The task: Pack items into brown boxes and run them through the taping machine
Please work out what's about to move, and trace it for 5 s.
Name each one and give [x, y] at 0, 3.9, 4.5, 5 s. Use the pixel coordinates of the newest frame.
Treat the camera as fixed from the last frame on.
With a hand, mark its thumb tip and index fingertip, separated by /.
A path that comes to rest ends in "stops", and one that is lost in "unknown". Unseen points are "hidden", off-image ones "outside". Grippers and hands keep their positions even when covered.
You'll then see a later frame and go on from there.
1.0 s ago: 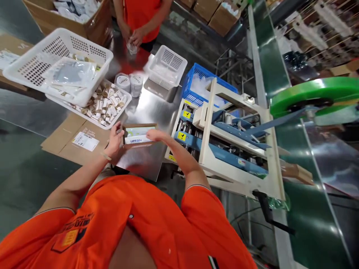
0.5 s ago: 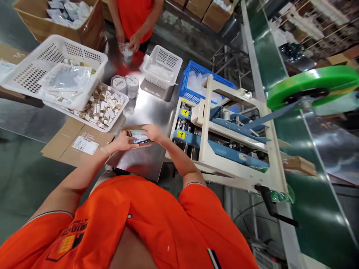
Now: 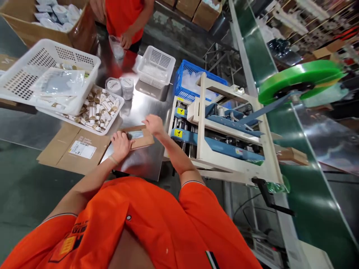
brown cardboard box: [76, 149] [146, 150] [145, 144] [143, 141]
left hand: [133, 138]/[125, 134] [157, 127]/[158, 123] [149, 139]/[144, 134] [147, 132]/[135, 117]
right hand: [139, 126]/[142, 124] [156, 135]/[153, 131] [151, 138]/[149, 136] [146, 147]/[150, 130]

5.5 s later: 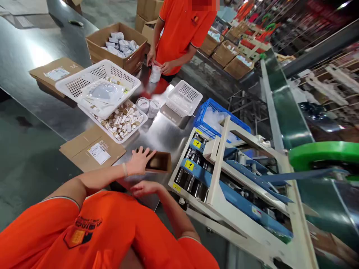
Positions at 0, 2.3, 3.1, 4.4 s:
brown cardboard box: [153, 162] [156, 164] [145, 161] hidden
flat plastic packet: [103, 93] [103, 93] [103, 93] [100, 85]
left hand: [147, 168]/[156, 149] [150, 174]/[152, 164] [152, 173]/[155, 161] unknown

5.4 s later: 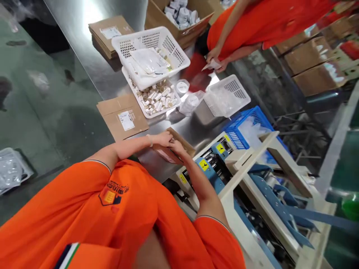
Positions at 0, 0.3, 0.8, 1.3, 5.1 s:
brown cardboard box: [174, 147] [176, 147] [174, 145] [184, 145] hidden
brown cardboard box: [122, 118] [122, 118] [122, 118] [122, 118] [168, 147]
flat plastic packet: [172, 128] [177, 150] [174, 142] hidden hidden
left hand: [172, 146]/[171, 143] [170, 152]/[172, 145] [171, 144]/[169, 133] [169, 146]/[176, 129] [169, 132]/[165, 132]

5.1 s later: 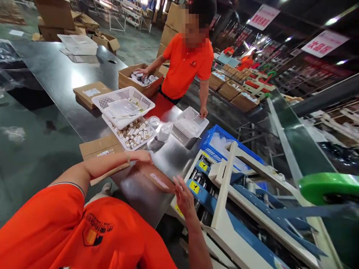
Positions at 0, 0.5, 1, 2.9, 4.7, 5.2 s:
brown cardboard box: [153, 177] [164, 190] [169, 182] [164, 173] [165, 174] hidden
left hand: [151, 162]/[147, 163] [180, 176]/[187, 169] [169, 184]/[166, 177] [160, 179]/[162, 160] [161, 181]/[161, 170] unknown
right hand: [178, 190]/[172, 180] [172, 184]/[165, 184] [173, 182]/[168, 183] [177, 136]/[180, 135] [152, 150]/[153, 152] [119, 118]/[118, 118]

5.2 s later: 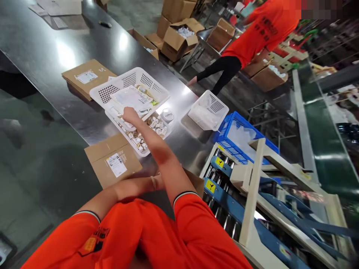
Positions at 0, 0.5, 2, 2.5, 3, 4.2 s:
brown cardboard box: hidden hidden [191, 189] [230, 223] [206, 203] [250, 191]
flat plastic packet: [131, 100] [131, 100] [193, 121] [180, 175] [182, 181] hidden
small white gold-capped bottle: [122, 117] [155, 121] hidden hidden hidden hidden
right hand: [126, 118]/[124, 118] [162, 126]/[158, 127] [210, 138]/[205, 129] unknown

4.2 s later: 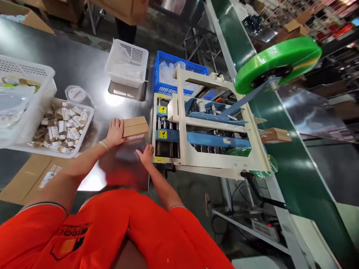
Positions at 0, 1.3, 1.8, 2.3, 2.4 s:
brown cardboard box: [134, 128] hidden hidden hidden [305, 186]
brown cardboard box: [38, 178] [46, 193] [95, 174] [108, 160] [119, 163]
left hand: [126, 140]/[123, 122] [39, 201]/[36, 211] [64, 179]/[63, 174] [98, 149]/[97, 155] [117, 145]/[117, 147]
right hand: [138, 150]/[147, 144] [80, 170]/[80, 164] [123, 158]/[124, 160] [121, 175]/[116, 172] [117, 166]/[114, 168]

